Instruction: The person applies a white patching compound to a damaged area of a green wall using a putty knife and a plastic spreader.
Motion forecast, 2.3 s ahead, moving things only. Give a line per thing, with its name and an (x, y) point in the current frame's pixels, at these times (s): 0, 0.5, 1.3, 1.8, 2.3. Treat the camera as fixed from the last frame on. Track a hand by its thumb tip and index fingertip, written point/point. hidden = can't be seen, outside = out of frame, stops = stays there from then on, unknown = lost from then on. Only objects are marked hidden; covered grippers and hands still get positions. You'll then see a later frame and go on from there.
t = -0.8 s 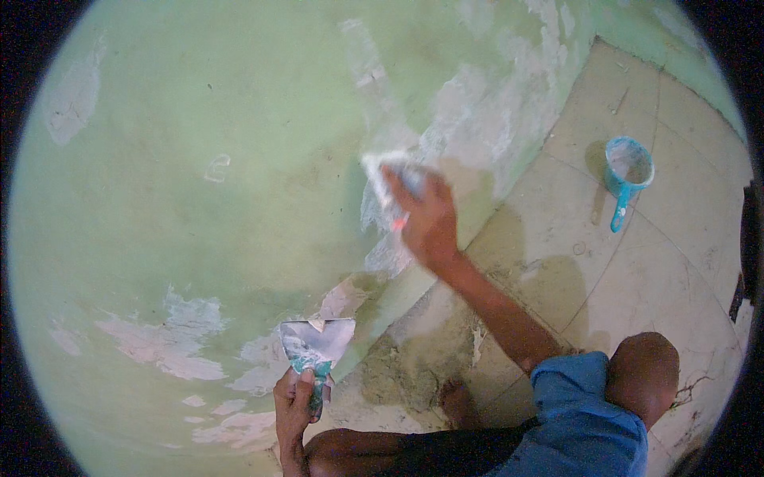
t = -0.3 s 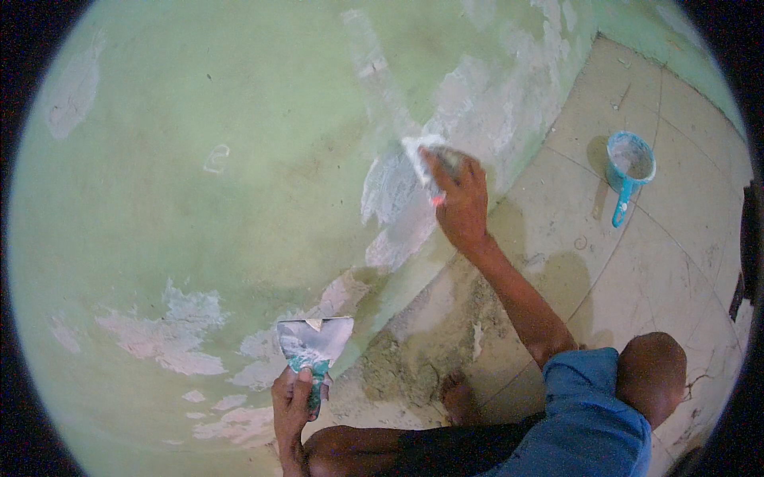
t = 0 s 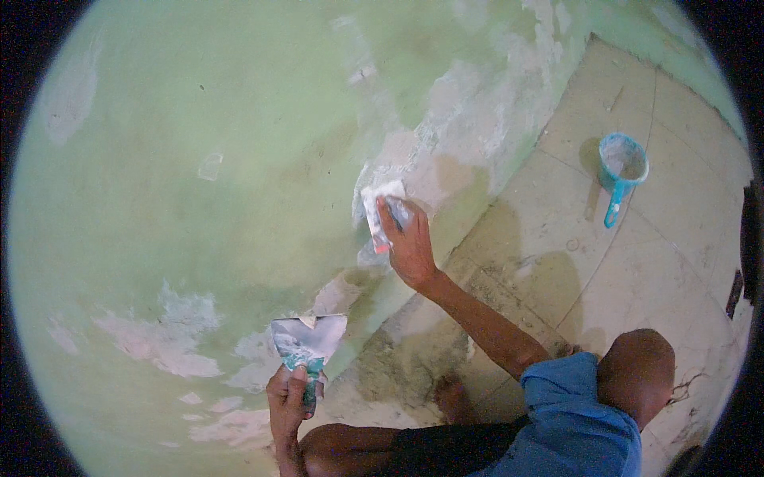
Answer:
small plastic spreader with red corner: (386, 212) (414, 177) (392, 15) (415, 8) outside
right hand: (396, 231)/(382, 197) (425, 197)/(410, 165) (417, 36)/outside (420, 28)/outside (405, 25)/outside

